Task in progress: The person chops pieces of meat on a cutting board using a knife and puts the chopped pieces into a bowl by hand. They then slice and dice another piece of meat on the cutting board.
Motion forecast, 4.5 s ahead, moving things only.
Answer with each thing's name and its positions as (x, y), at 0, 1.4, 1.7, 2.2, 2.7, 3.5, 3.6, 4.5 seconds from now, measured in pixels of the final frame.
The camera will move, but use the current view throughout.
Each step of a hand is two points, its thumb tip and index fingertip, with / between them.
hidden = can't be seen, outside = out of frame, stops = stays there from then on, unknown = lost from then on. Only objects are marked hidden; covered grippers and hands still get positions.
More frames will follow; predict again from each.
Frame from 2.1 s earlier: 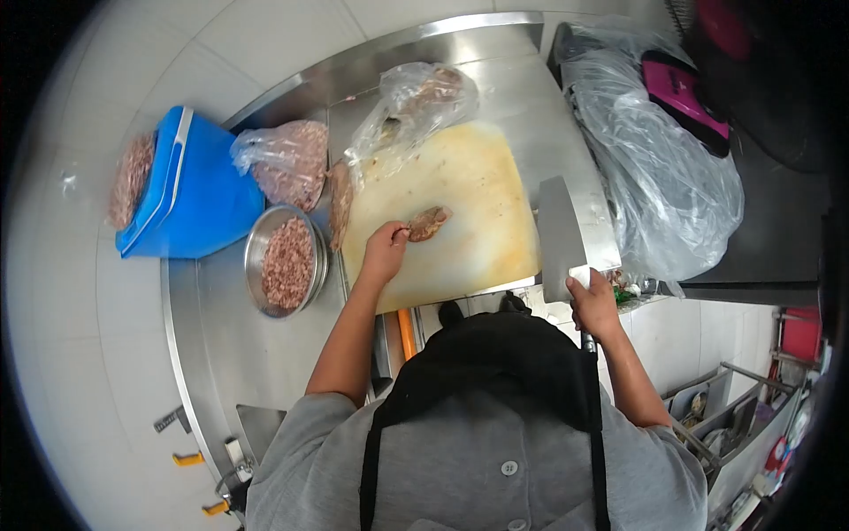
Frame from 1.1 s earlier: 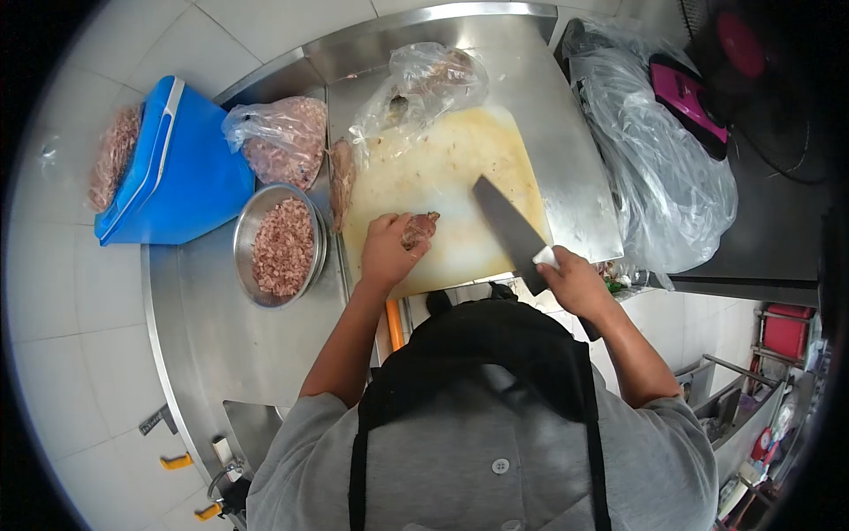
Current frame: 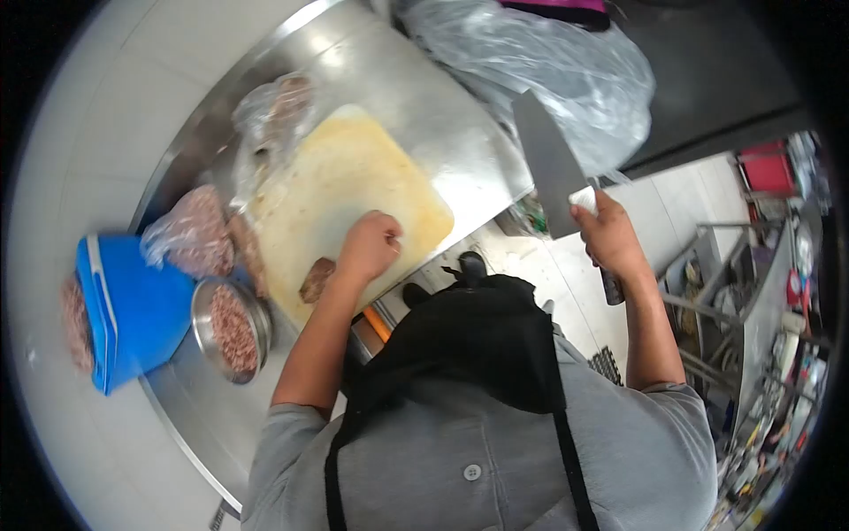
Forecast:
large kitchen knife: (557, 175) (386, 228) (372, 253) (347, 248) (350, 258) (325, 257) (316, 253) (339, 258)
piece of cooked meat: (317, 280) (330, 268) (325, 266) (329, 260) stops
left hand: (395, 240)/(395, 235) (333, 279)/(325, 254) (330, 275)/(325, 261) (329, 268)/(325, 258) (333, 267)/(330, 260) (334, 268)/(328, 259) (334, 267)/(327, 257) (333, 272)/(330, 264)
right hand: (576, 208)/(577, 208) (419, 240)/(437, 229) (412, 261)/(425, 249) (392, 252)/(396, 244) (406, 266)/(402, 257) (366, 263)/(363, 255) (368, 259)/(368, 251) (389, 265)/(390, 259)

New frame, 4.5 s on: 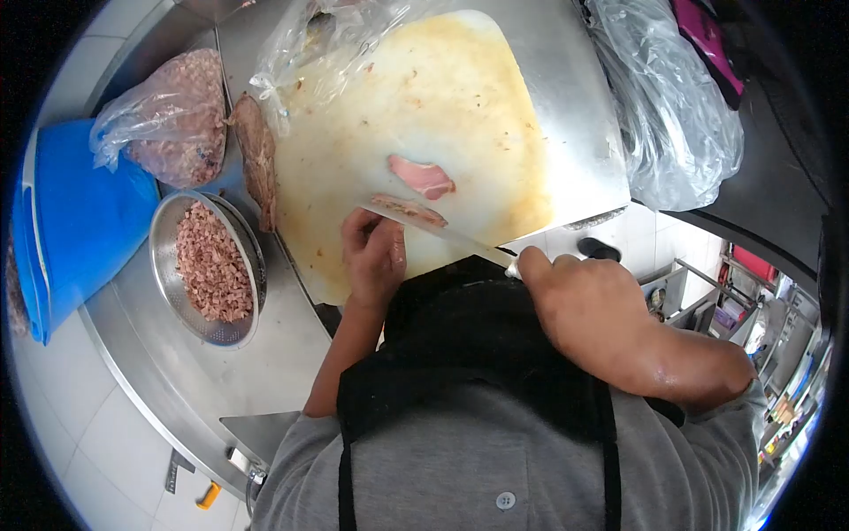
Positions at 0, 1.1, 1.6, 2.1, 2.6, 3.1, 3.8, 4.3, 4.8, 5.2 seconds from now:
large kitchen knife: (458, 239) (436, 211) (457, 246) (438, 229) (439, 233) (431, 227) (529, 194) (596, 196) (555, 198) (532, 163)
piece of cooked meat: (405, 214) (410, 216) (405, 213) (403, 210) (404, 210) (409, 210) (380, 215) (501, 155) (500, 165) (501, 174)
left hand: (395, 226)/(397, 217) (396, 222)/(393, 212) (394, 224)/(391, 214) (396, 223)/(390, 212) (397, 220)/(393, 210) (399, 221)/(396, 212) (382, 230)/(377, 226) (457, 192)/(451, 174) (508, 128)/(489, 85) (513, 140)/(490, 89)
right hand: (544, 285)/(548, 279) (502, 241)/(499, 229) (541, 294)/(540, 283) (521, 274)/(517, 261) (518, 279)/(516, 266) (495, 269)/(494, 259) (567, 248)/(578, 240) (617, 240)/(623, 239) (579, 230)/(567, 229) (550, 202)/(550, 205)

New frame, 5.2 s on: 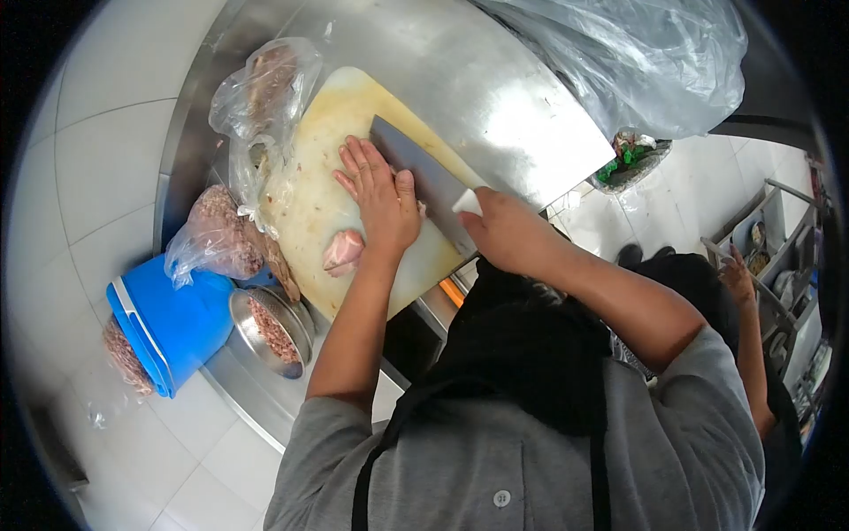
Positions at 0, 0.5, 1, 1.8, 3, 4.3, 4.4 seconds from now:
large kitchen knife: (431, 186) (426, 189) (431, 188) (427, 199) (393, 168) (387, 207) (374, 197)
piece of cooked meat: (419, 206) (416, 203) (414, 200) (409, 196) (384, 202) (383, 211) (384, 213)
left hand: (408, 173)/(366, 140) (403, 169)/(358, 143) (402, 165)/(362, 139) (397, 174)/(354, 139) (390, 224)/(378, 204) (393, 220)/(385, 207) (393, 220)/(386, 209)
right hand: (463, 216)/(481, 213) (453, 214)/(469, 204) (456, 214)/(474, 199) (453, 225)/(471, 214) (448, 203)/(462, 188) (451, 237)/(453, 222) (442, 221)/(447, 208)

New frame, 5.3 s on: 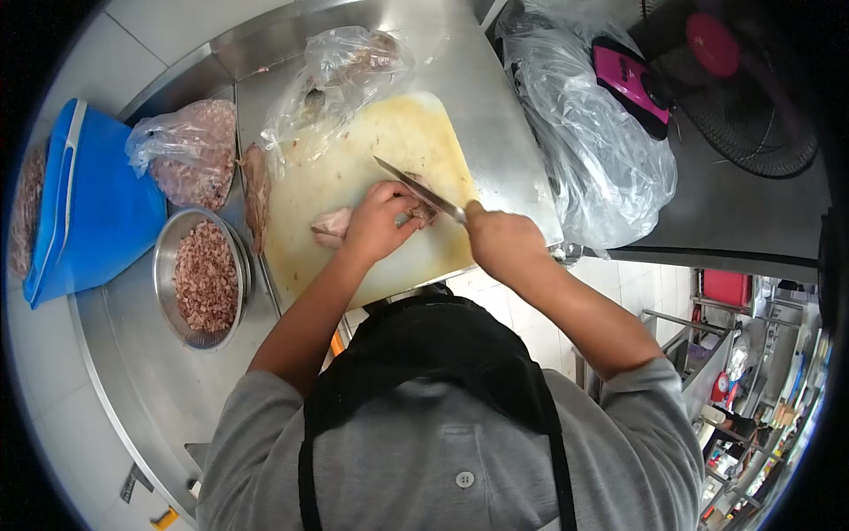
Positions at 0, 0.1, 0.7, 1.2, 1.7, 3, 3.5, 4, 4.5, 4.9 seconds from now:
large kitchen knife: (430, 196) (440, 213) (421, 199) (435, 214) (420, 210) (428, 214) (419, 210) (423, 209) (427, 209) (438, 228)
piece of cooked meat: (418, 204) (421, 197) (420, 192) (419, 190) (418, 190) (420, 188) (420, 188) (420, 188) (425, 200) (420, 202)
left hand: (418, 219)/(416, 209) (415, 218)/(413, 209) (415, 220)/(415, 213) (409, 219)/(410, 212) (410, 218)/(410, 214) (397, 248)/(406, 238) (391, 218)/(391, 217) unknown
right hand: (480, 227)/(479, 222) (491, 249)/(491, 243) (471, 226)/(471, 220) (484, 244)/(488, 239) (454, 242)/(465, 236) (471, 241)/(477, 236) (448, 228)/(451, 226) unknown

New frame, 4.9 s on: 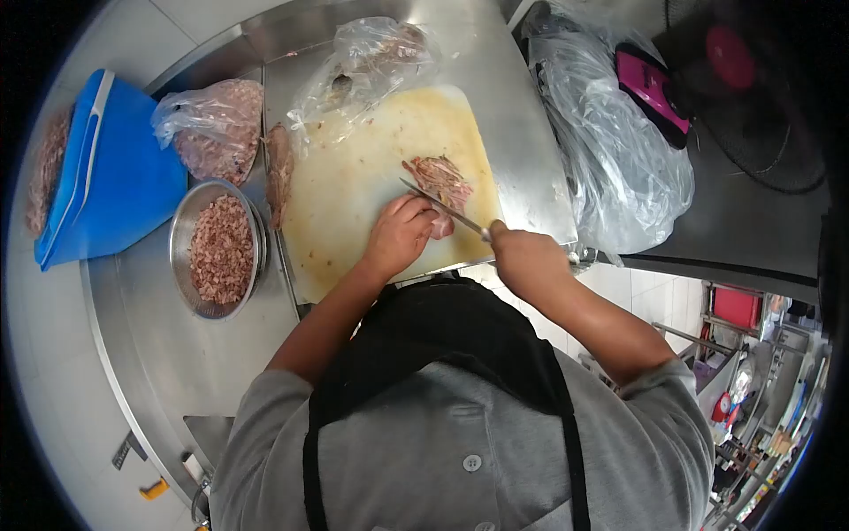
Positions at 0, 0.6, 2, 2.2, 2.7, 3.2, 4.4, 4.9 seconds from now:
large kitchen knife: (455, 215) (428, 199) (414, 202) (436, 222) (431, 221) (436, 221) (474, 190) (465, 196)
piece of cooked meat: (439, 190) (438, 186) (438, 189) (438, 191) (438, 190) (440, 191) (447, 216) (445, 225)
left hand: (428, 229)/(433, 217) (427, 228)/(428, 217) (419, 230)/(422, 225) (420, 230)/(421, 225) (418, 228)/(419, 224) (411, 225)/(415, 221) (457, 226)/(439, 180) (454, 219)/(453, 203)
right hand: (494, 243)/(497, 237) (478, 231)/(480, 223) (458, 238)/(464, 232) (473, 250)/(478, 243) (464, 248)/(473, 243) (474, 252)/(476, 244) (512, 233)/(513, 225) (499, 227)/(505, 223)

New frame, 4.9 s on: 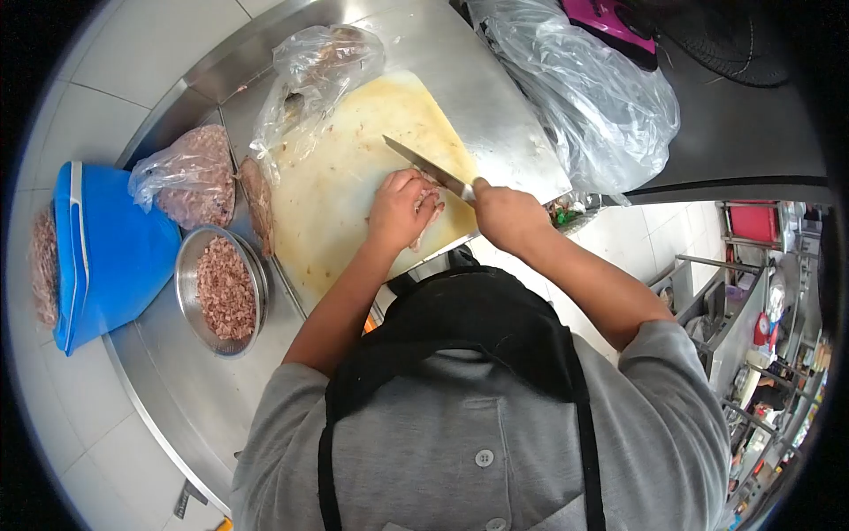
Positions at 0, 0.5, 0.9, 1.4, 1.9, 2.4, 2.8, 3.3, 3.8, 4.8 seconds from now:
large kitchen knife: (436, 171) (441, 177) (439, 184) (426, 189) (450, 182) (430, 188) (425, 182) (429, 188) (436, 179) (431, 184)
piece of cooked meat: (427, 206) (424, 205) (426, 199) (424, 198) (419, 204) (423, 195) (422, 201) (412, 211) (406, 211) (422, 204)
left hand: (434, 198)/(429, 182) (422, 188)/(419, 182) (427, 208)/(417, 188) (424, 205)/(417, 194) (403, 189)/(401, 170) (420, 206)/(416, 193) (415, 209)/(401, 195) (405, 192)/(400, 181) (393, 188)/(386, 182) (408, 212)/(403, 198)
right hand: (479, 193)/(485, 187) (490, 209)/(489, 202) (485, 217)/(485, 209) (478, 228)/(479, 220) (487, 218)/(500, 212) (481, 225)/(482, 218) (477, 219)/(476, 211) (462, 219)/(467, 219) (475, 222)/(470, 207) (469, 213)/(473, 203)

